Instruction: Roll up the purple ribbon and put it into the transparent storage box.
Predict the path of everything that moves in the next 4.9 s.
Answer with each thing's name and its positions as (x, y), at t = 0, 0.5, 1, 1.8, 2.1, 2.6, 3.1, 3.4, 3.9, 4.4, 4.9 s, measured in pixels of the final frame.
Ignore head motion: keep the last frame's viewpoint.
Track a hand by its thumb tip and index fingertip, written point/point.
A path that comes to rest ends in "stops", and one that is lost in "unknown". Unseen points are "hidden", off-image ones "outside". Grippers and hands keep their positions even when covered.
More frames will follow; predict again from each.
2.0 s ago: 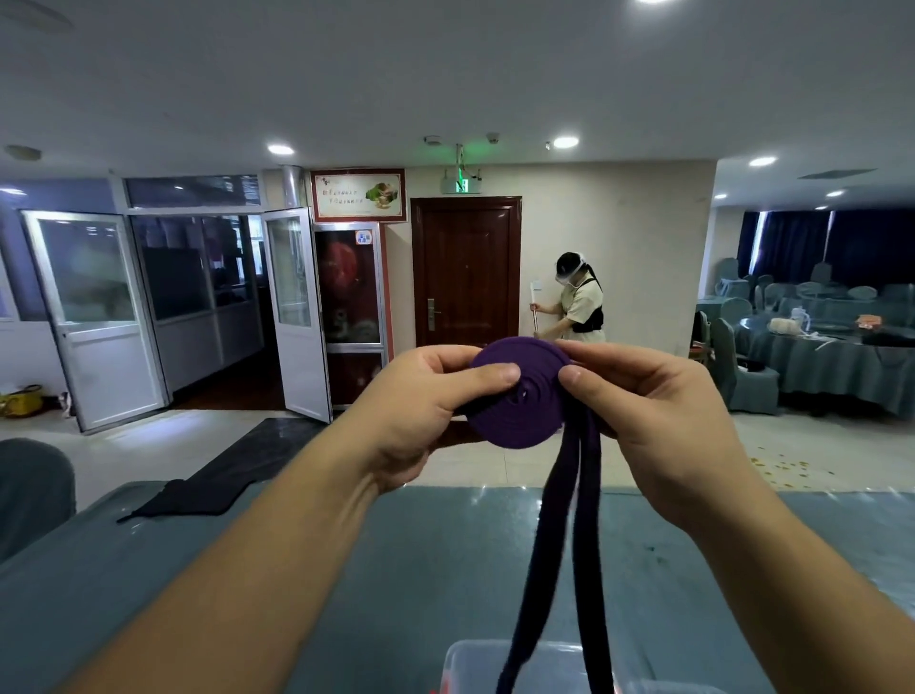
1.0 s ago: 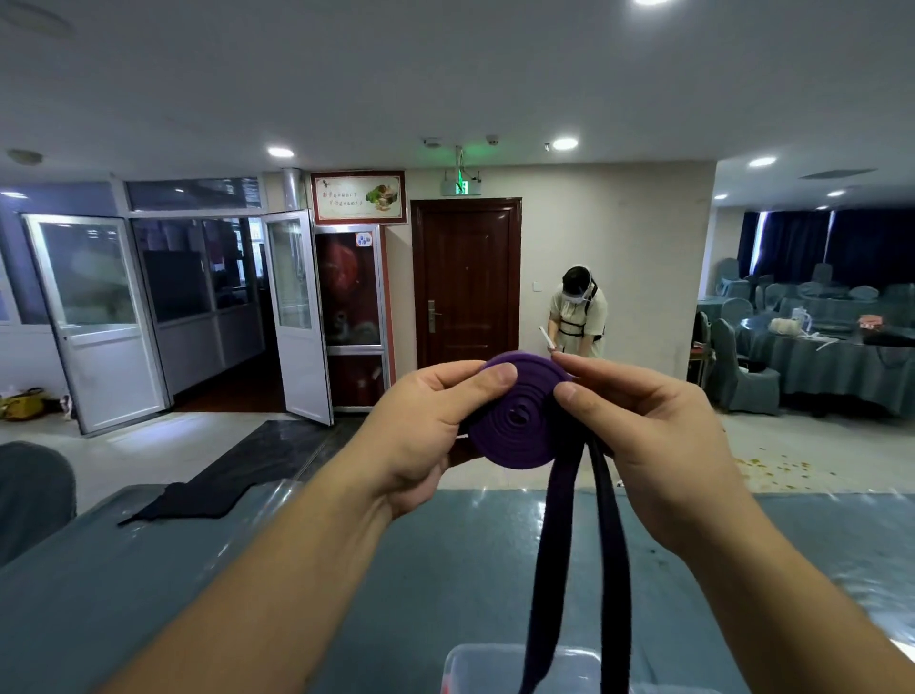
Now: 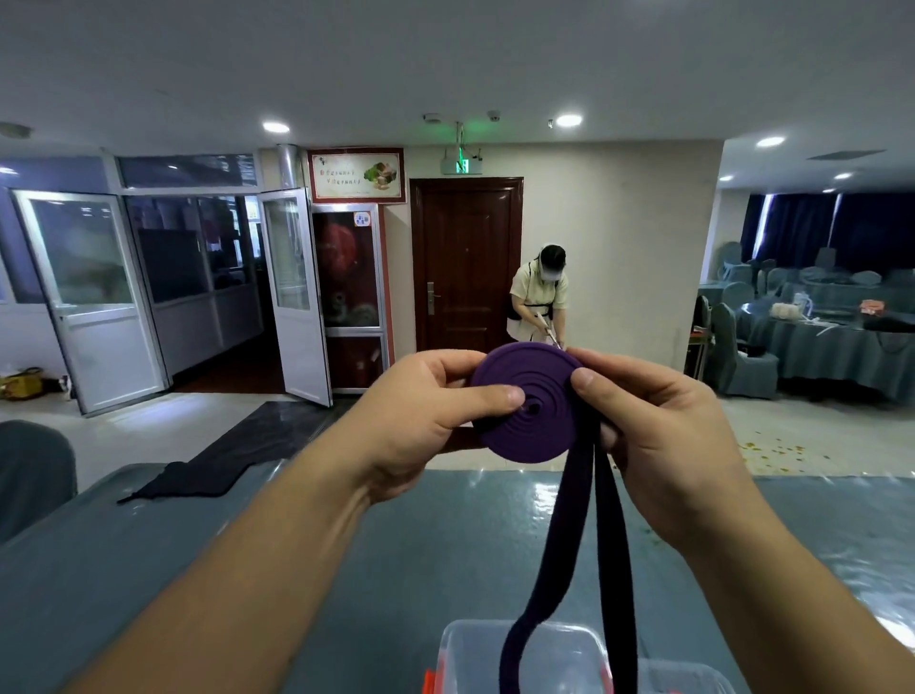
purple ribbon: (529, 403) (529, 371) (523, 379) (518, 403) (518, 398) (522, 404) (530, 412) (527, 408) (519, 408) (512, 427) (462, 392)
left hand: (521, 393)/(528, 368) (520, 377)/(512, 344) (527, 399)/(509, 323) (531, 411)/(513, 336) (532, 404)/(525, 332) (535, 405)/(526, 336) (538, 405)/(530, 344) (536, 398)/(537, 340) (527, 392)/(521, 339) (524, 412)/(529, 355) (469, 372)/(469, 329)
right hand: (586, 378)/(568, 349) (581, 364)/(573, 331) (575, 366)/(569, 335) (574, 384)/(562, 348) (576, 378)/(563, 340) (575, 388)/(562, 347) (577, 391)/(562, 347) (579, 390)/(563, 351) (576, 387)/(559, 351) (558, 401)/(543, 363) (560, 461)/(548, 430)

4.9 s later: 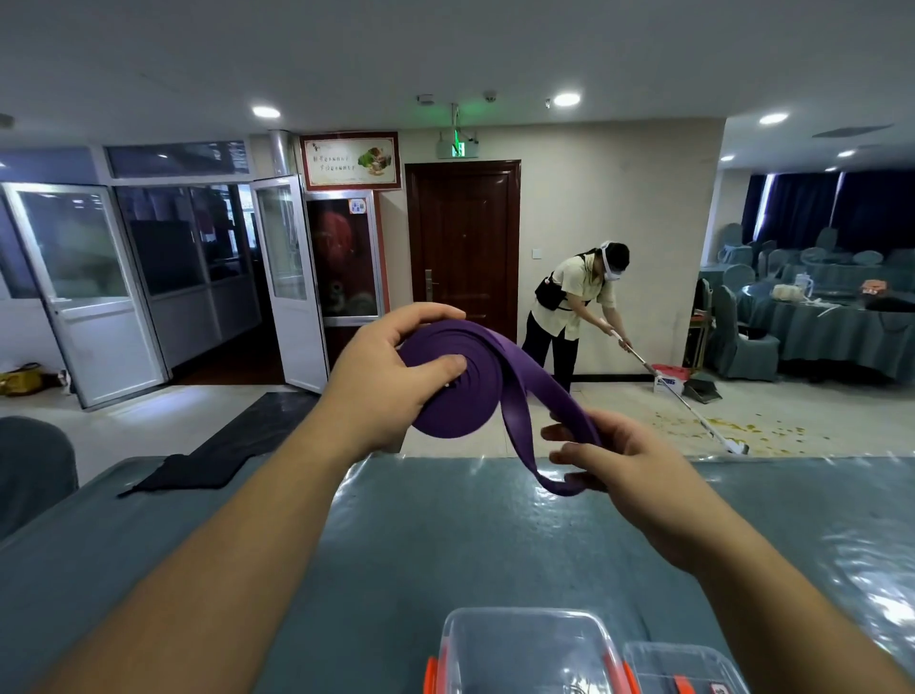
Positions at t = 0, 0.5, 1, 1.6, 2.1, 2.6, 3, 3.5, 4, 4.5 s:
purple ribbon: (457, 379) (443, 390) (442, 392) (485, 425) (496, 421) (501, 400) (511, 405) (525, 413) (537, 429) (550, 450)
left hand: (464, 359)/(463, 312) (445, 367)/(438, 322) (447, 373)/(442, 325) (496, 408)/(509, 355) (505, 398)/(510, 344) (502, 383)/(498, 329) (515, 401)/(503, 340) (529, 412)/(511, 354) (530, 423)/(507, 375) (545, 449)/(533, 398)
right hand: (561, 449)/(548, 417) (590, 422)/(569, 432) (593, 443)/(577, 430) (538, 375)/(529, 349) (545, 389)/(532, 357) (563, 383)/(551, 350) (565, 389)/(559, 361) (577, 391)/(574, 365) (586, 401)/(585, 378) (589, 428)/(590, 406)

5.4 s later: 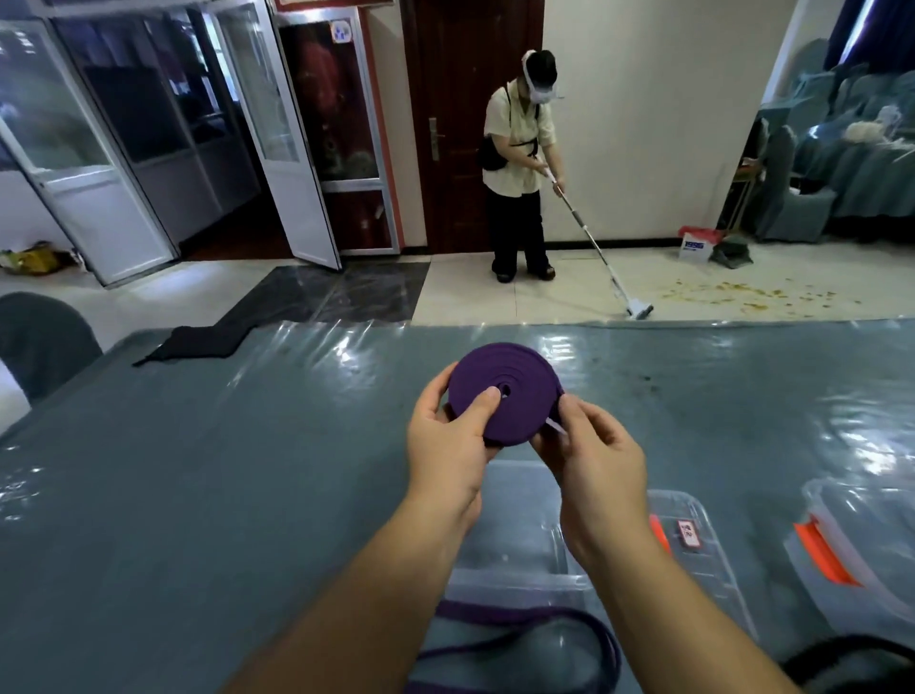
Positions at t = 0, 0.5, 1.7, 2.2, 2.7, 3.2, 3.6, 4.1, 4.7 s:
purple ribbon: (505, 393) (491, 473) (503, 540) (505, 543) (504, 537) stops
purple ribbon: (522, 637) (522, 637) (522, 637) (522, 637) (522, 637) (522, 637) (522, 637) (460, 659) (447, 663)
left hand: (497, 392)/(467, 363) (481, 465)/(463, 459) (492, 536)/(481, 529) (490, 536)/(471, 529) (484, 539)/(487, 544) (485, 529)/(496, 533) (505, 570)/(516, 572) (429, 692)/outside (292, 689)/(300, 656)
right hand: (560, 400)/(552, 399) (518, 490)/(512, 471) (526, 531)/(518, 529) (532, 529)/(528, 519) (535, 530)/(531, 536) (538, 525)/(529, 521) (543, 573)/(533, 569) (522, 693)/(515, 693) outside

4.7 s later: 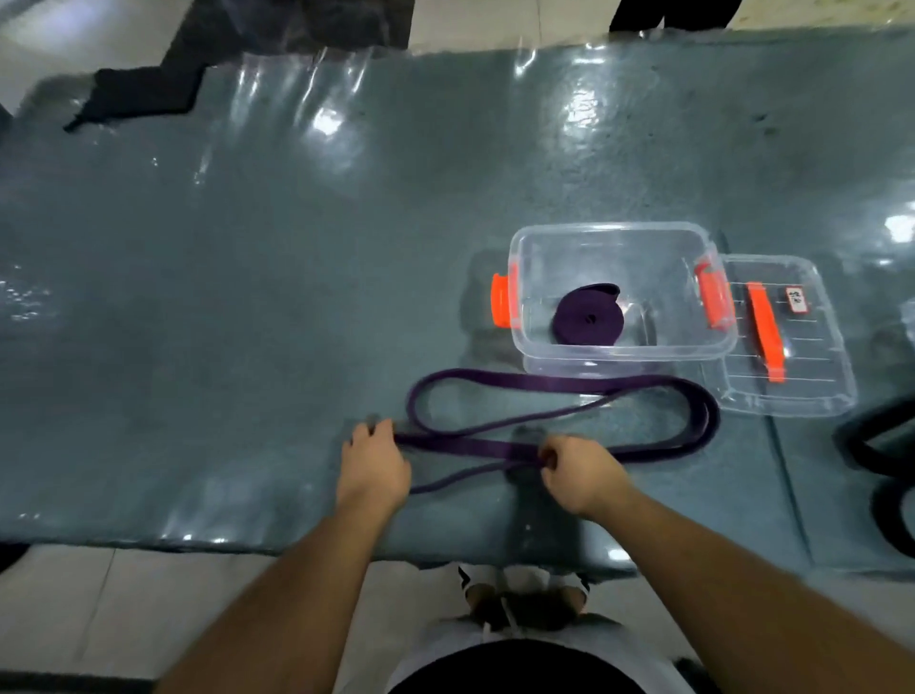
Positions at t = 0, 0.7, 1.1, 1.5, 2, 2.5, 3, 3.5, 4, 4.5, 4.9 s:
purple ribbon: (536, 426) (524, 423) (603, 407) (816, 319) outside hidden hidden hidden hidden hidden hidden
left hand: (392, 454)/(388, 428) (439, 401)/(447, 384) (618, 304)/(644, 275) unknown
right hand: (545, 465)/(542, 457) (537, 417)/(530, 408) (648, 222)/(592, 276) outside unknown

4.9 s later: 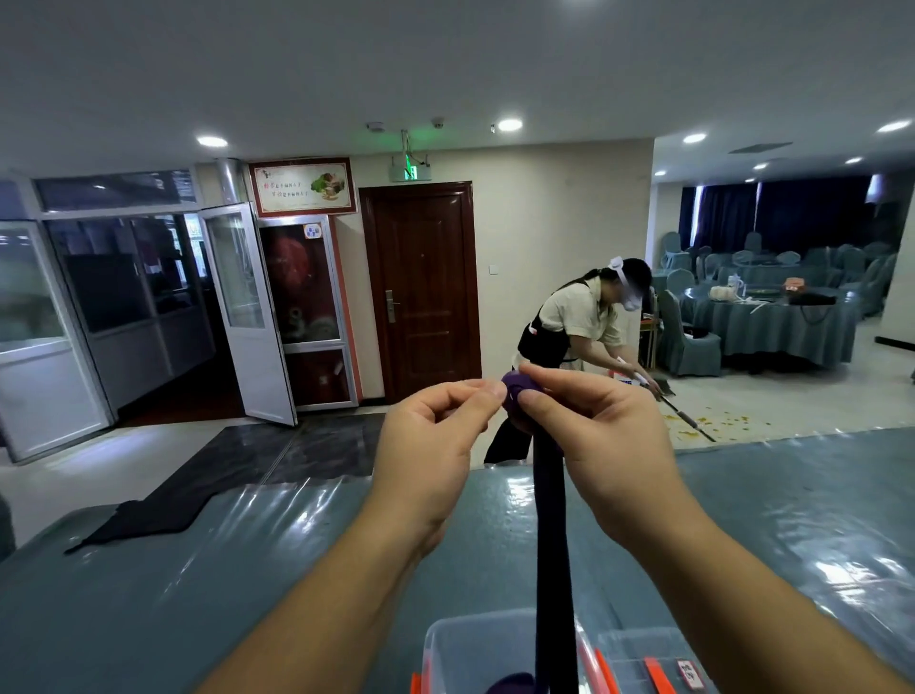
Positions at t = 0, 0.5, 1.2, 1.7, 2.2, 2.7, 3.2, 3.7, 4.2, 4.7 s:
purple ribbon: (525, 398) (507, 393) (519, 373) (523, 344) (519, 362) (531, 354) (522, 373) (507, 337) (495, 371) (490, 359)
left hand: (500, 385)/(503, 390) (501, 391)/(511, 376) (516, 377)/(521, 356) (518, 348)/(525, 340) (516, 371)/(521, 353) (523, 357)/(538, 341) (515, 368)/(522, 356) (499, 337)/(505, 320) (490, 374)/(498, 355) (492, 345)/(495, 330)
right hand: (523, 399)/(519, 364) (519, 408)/(513, 375) (538, 385)/(532, 340) (536, 348)/(528, 311) (531, 371)/(531, 335) (538, 363)/(523, 344) (531, 388)/(522, 368) (517, 348)/(511, 319) (504, 376)/(488, 359) (503, 367)/(490, 349)

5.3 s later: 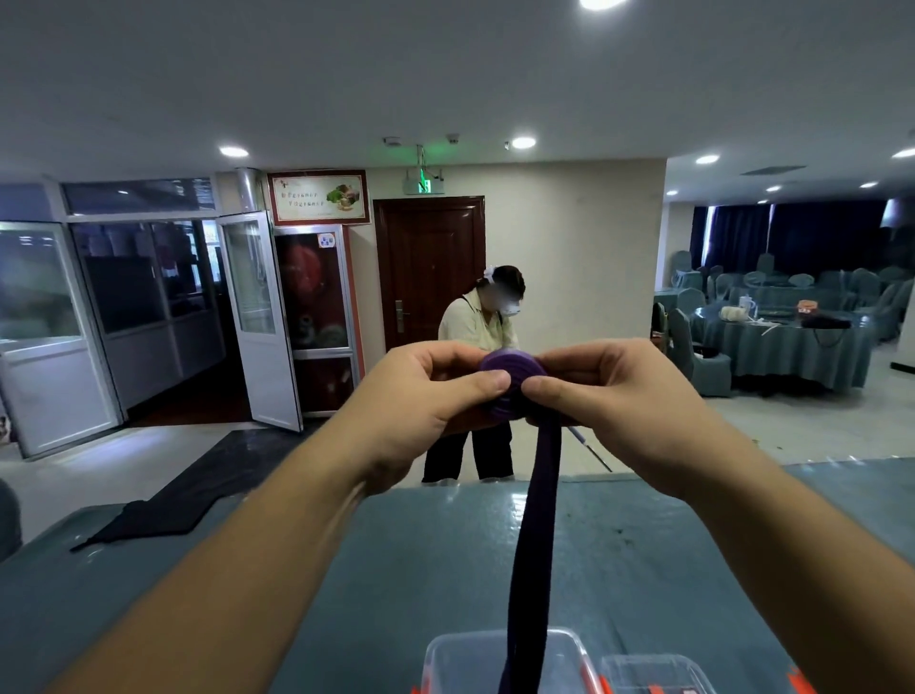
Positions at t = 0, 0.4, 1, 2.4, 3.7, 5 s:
purple ribbon: (510, 384) (510, 373) (514, 378) (506, 359) (501, 399) (512, 396)
left hand: (503, 381)/(511, 369) (506, 371)/(510, 357) (515, 379)/(518, 352) (505, 346)/(511, 333) (523, 357)/(526, 363) (514, 393)/(512, 378)
right hand: (525, 386)/(509, 367) (527, 381)/(514, 358) (527, 369)/(512, 354) (532, 357)/(518, 344) (527, 391)/(512, 379) (537, 390)/(527, 377)

